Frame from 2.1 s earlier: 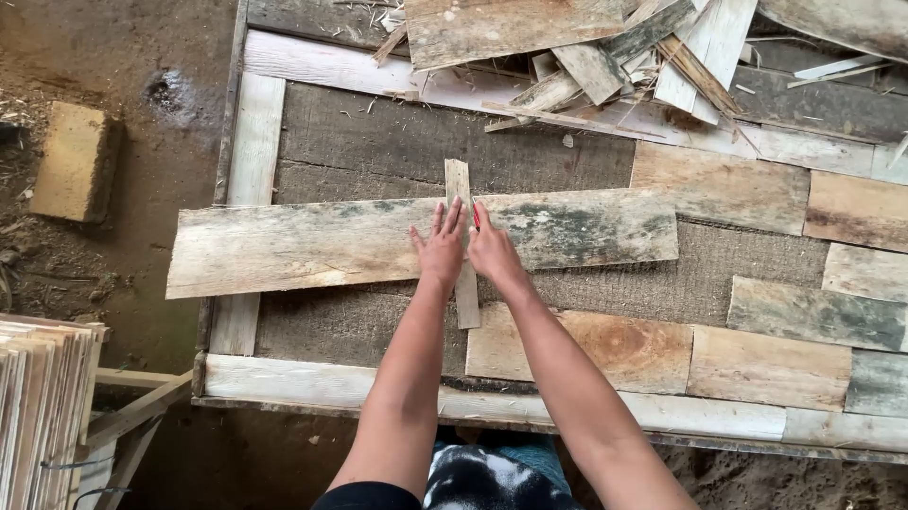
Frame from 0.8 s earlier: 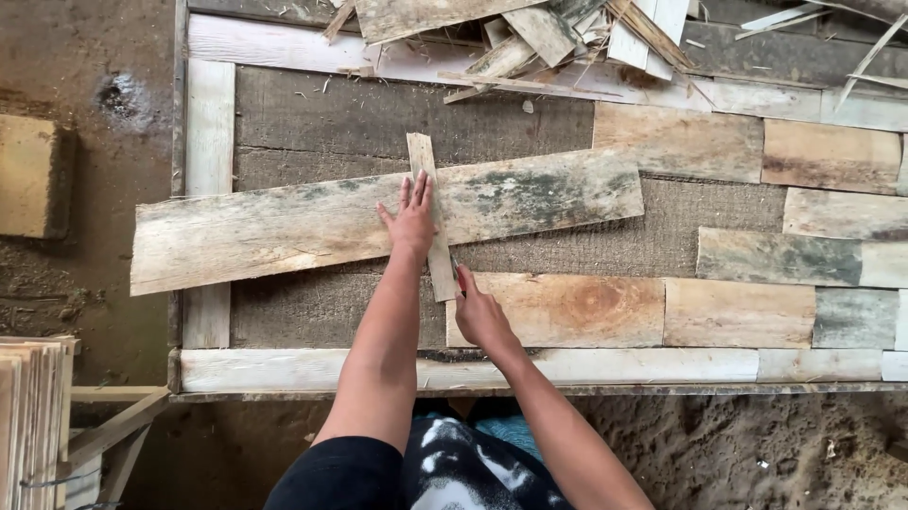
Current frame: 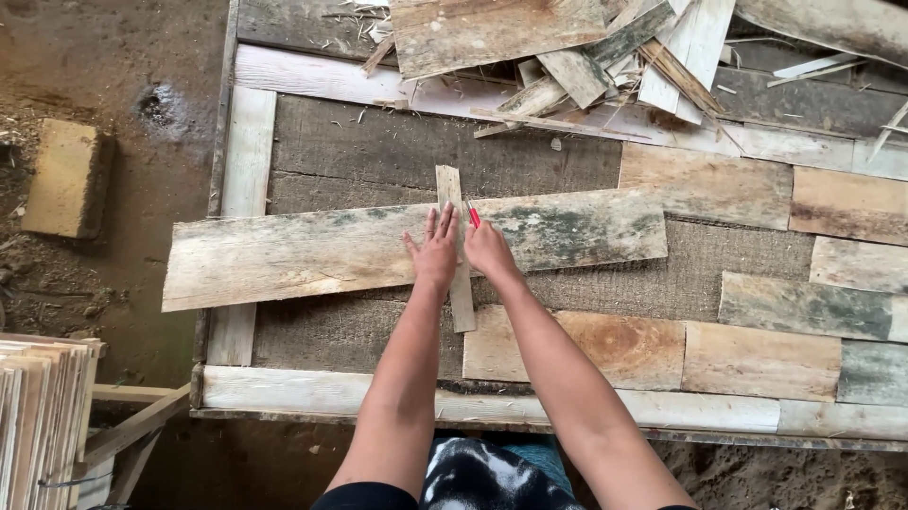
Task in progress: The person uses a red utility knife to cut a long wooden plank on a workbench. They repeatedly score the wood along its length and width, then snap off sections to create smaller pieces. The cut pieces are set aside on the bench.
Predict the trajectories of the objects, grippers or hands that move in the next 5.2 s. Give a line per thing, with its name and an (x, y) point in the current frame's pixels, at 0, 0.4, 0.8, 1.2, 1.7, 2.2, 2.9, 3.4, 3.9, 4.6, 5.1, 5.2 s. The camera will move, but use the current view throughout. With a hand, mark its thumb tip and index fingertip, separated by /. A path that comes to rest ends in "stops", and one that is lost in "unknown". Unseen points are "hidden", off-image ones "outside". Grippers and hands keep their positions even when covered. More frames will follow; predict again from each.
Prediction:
red utility knife: (474, 217) (471, 222) (471, 250) (482, 299) (534, 327) (528, 294) (563, 286) (579, 313) (628, 340) (638, 325) (694, 333) (711, 326)
narrow wooden guide strip: (457, 249) (458, 252) (456, 247) (456, 245) (428, 245) (422, 177) (426, 147) stops
long pale wooden plank: (416, 246) (416, 246) (416, 246) (416, 246) (416, 246) (416, 246) (418, 255) (428, 266) (474, 286) (517, 274) (534, 272) (540, 264)
left hand: (456, 266)/(455, 214) (455, 252)/(458, 213) (448, 254)/(457, 213) (458, 263)/(460, 212) (446, 245)/(451, 218) (450, 192)/(477, 158) (453, 213)/(446, 211) (475, 206)/(457, 232) (522, 231)/(500, 257) (619, 238)/(586, 273) (619, 229)/(578, 258) (576, 220)/(536, 253)
right hand: (468, 231)/(475, 237) (462, 239)/(470, 244) (469, 271)/(473, 271) (473, 320)/(480, 322) (525, 326)/(521, 333) (520, 293)/(516, 299) (549, 262)/(548, 269) (593, 278)/(577, 293) (640, 303)/(632, 317) (650, 288)/(642, 300) (709, 296)/(697, 312) (719, 288)/(715, 303)

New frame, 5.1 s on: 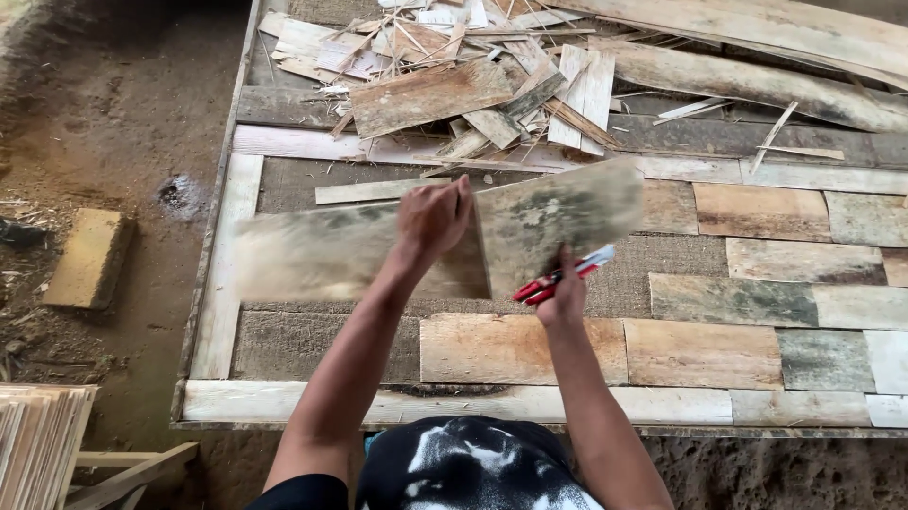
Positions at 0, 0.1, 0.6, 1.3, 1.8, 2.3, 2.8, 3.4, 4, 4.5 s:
red utility knife: (562, 278) (581, 276) (551, 292) (539, 300) (539, 298) (542, 296) (541, 294) (541, 290) (540, 280) (473, 306)
long pale wooden plank: (440, 246) (450, 246) (412, 268) (403, 264) (406, 267) (413, 265) (414, 264) (417, 260) (419, 258) (379, 264)
left hand: (466, 186)/(453, 217) (453, 195)/(436, 229) (440, 214)/(425, 237) (435, 241)/(436, 219) stops
right hand: (563, 244)/(563, 262) (576, 242)/(582, 258) (552, 261)/(551, 270) (536, 273)/(544, 284) (534, 274)/(544, 285) (535, 272)/(546, 283) (535, 272)/(544, 282) (532, 269)/(541, 281) (518, 265)/(527, 285) (462, 301)/(474, 306)

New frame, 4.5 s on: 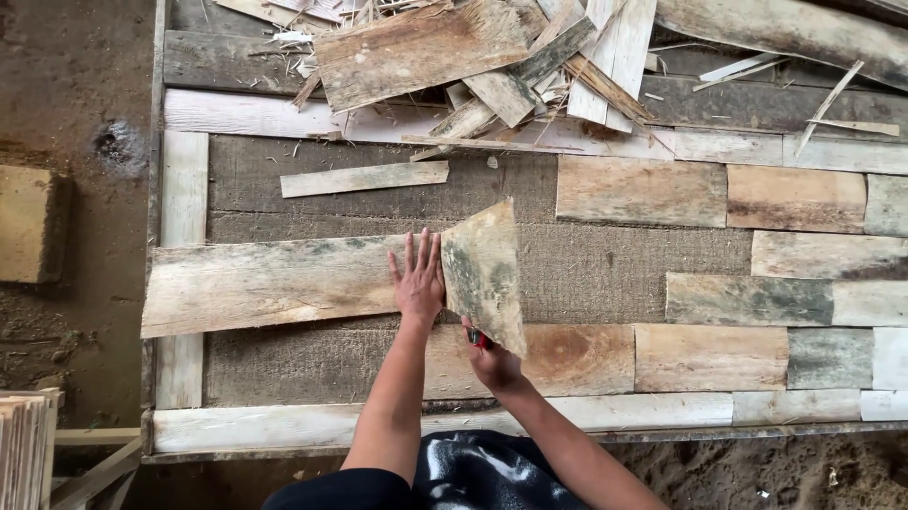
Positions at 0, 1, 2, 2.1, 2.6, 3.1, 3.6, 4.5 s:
red utility knife: (481, 339) (584, 321) (539, 318) (545, 317) (531, 308) (602, 327) (595, 309) (601, 241)
long pale wooden plank: (369, 278) (420, 281) (408, 290) (411, 292) (480, 305) (407, 296) (212, 319) (286, 264)
short dark-stained wood piece: hidden hidden hidden hidden hidden hidden (608, 226) (566, 191)
left hand: (435, 264)/(436, 234) (417, 304)/(434, 295) (455, 250)/(436, 281) (450, 252)/(437, 289) (528, 373)/(519, 401) (427, 224)/(411, 254) (430, 257)/(410, 277) (466, 268)/(440, 280)
right hand: (469, 332)/(482, 338) (573, 297)/(585, 305) (550, 283)/(536, 294) (552, 281)/(542, 290) (519, 289)/(496, 299) (604, 291)/(613, 304) (574, 284)/(582, 291) (578, 218)/(583, 223)

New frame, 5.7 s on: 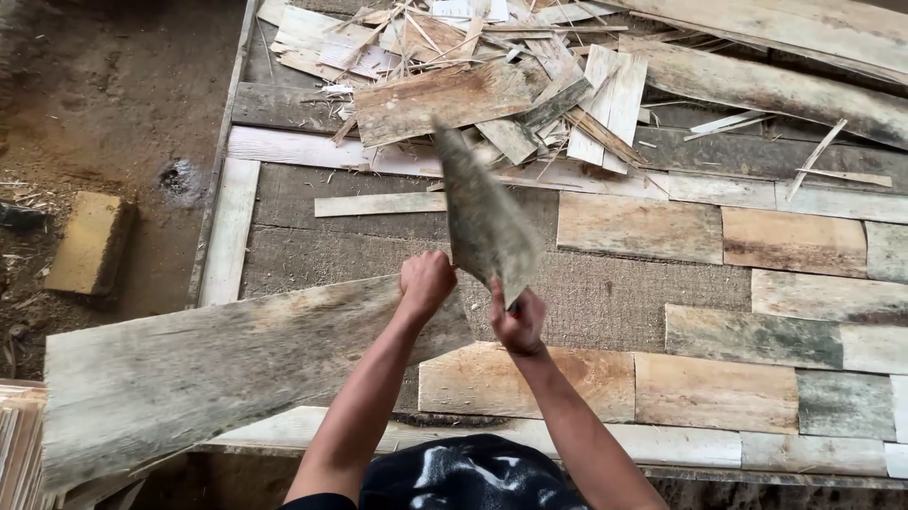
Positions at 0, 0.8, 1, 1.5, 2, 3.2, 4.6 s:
red utility knife: hidden (566, 281) (558, 299) (552, 291) (479, 289) (479, 296) (567, 326)
long pale wooden plank: (255, 371) (304, 332) (325, 275) (326, 293) (323, 295) (329, 273) (356, 252)
short dark-stained wood piece: (487, 220) (571, 220) (558, 250) (542, 234) (542, 234) (542, 234) (568, 252)
left hand: (454, 274)/(442, 280) (443, 266)/(444, 267) (447, 277)/(445, 276) (449, 273)/(443, 267) (446, 277)/(440, 268) (453, 290)/(450, 278) (466, 309)/(466, 290)
right hand: (490, 283)/(500, 292) (535, 257)/(568, 258) (542, 276)/(567, 285) (540, 277)/(544, 276) (472, 283)/(474, 296) (475, 310)/(481, 311) (545, 316)/(556, 319)

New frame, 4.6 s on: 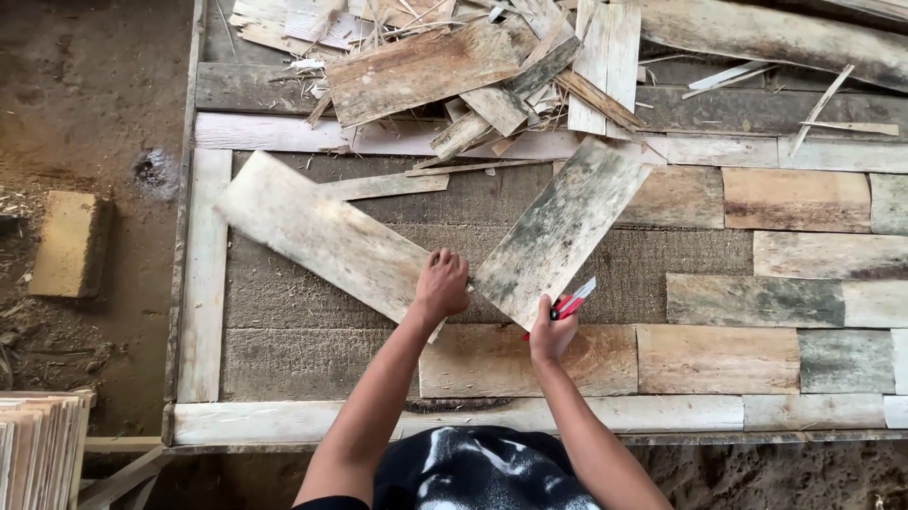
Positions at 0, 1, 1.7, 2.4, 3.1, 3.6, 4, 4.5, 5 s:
red utility knife: (565, 306) (485, 279) (473, 288) (477, 290) (505, 282) (561, 191) (529, 262) (506, 292) (502, 327)
long pale wooden plank: (340, 244) (339, 209) (304, 206) (248, 203) (354, 242) (471, 42) stops
short dark-stained wood piece: (563, 232) (466, 177) (466, 177) (466, 177) (466, 177) (466, 177) (462, 187) (406, 204) (381, 273)
left hand: (460, 294)/(459, 275) (453, 297)/(444, 251) (447, 284)/(447, 262) (434, 213)/(433, 214) (478, 243)/(478, 240) (444, 250)/(437, 233) (452, 248)/(435, 237) (411, 275)/(403, 268) (371, 283)/(367, 271)
right hand: (542, 297)/(554, 300) (481, 288)/(485, 302) (479, 304)/(480, 308) (471, 303)/(477, 308) (474, 272)/(485, 280) (538, 179)/(543, 183) (502, 267)/(509, 257) (477, 289)/(485, 286) (468, 336)/(483, 325)

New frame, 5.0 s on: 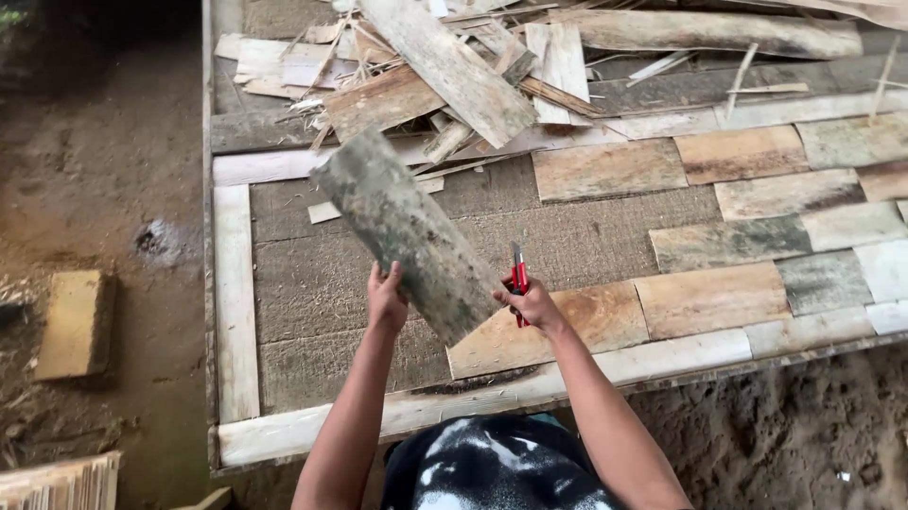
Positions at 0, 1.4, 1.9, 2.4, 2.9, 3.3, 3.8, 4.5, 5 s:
red utility knife: (519, 282) (495, 275) (485, 284) (465, 299) (464, 304) (493, 313) (462, 312) (397, 306) (397, 249)
short dark-stained wood piece: (411, 237) (419, 252) (409, 259) (312, 273) (327, 287) (338, 282) (346, 275) (322, 298) (296, 296)
left hand: (396, 267)/(390, 259) (390, 265)/(394, 258) (384, 270)/(384, 259) (354, 277)/(350, 253) (347, 333)/(296, 312) (340, 321)/(309, 315) (334, 318)/(329, 314) (328, 327)/(313, 323) (304, 301)/(279, 280)
right hand: (491, 294)/(502, 285) (467, 279)/(470, 274) (455, 288)/(461, 281) (438, 299)/(439, 295) (445, 308)/(444, 306) (471, 316)/(471, 314) (433, 321)/(432, 313) (388, 327)/(387, 318) (388, 265)/(391, 260)

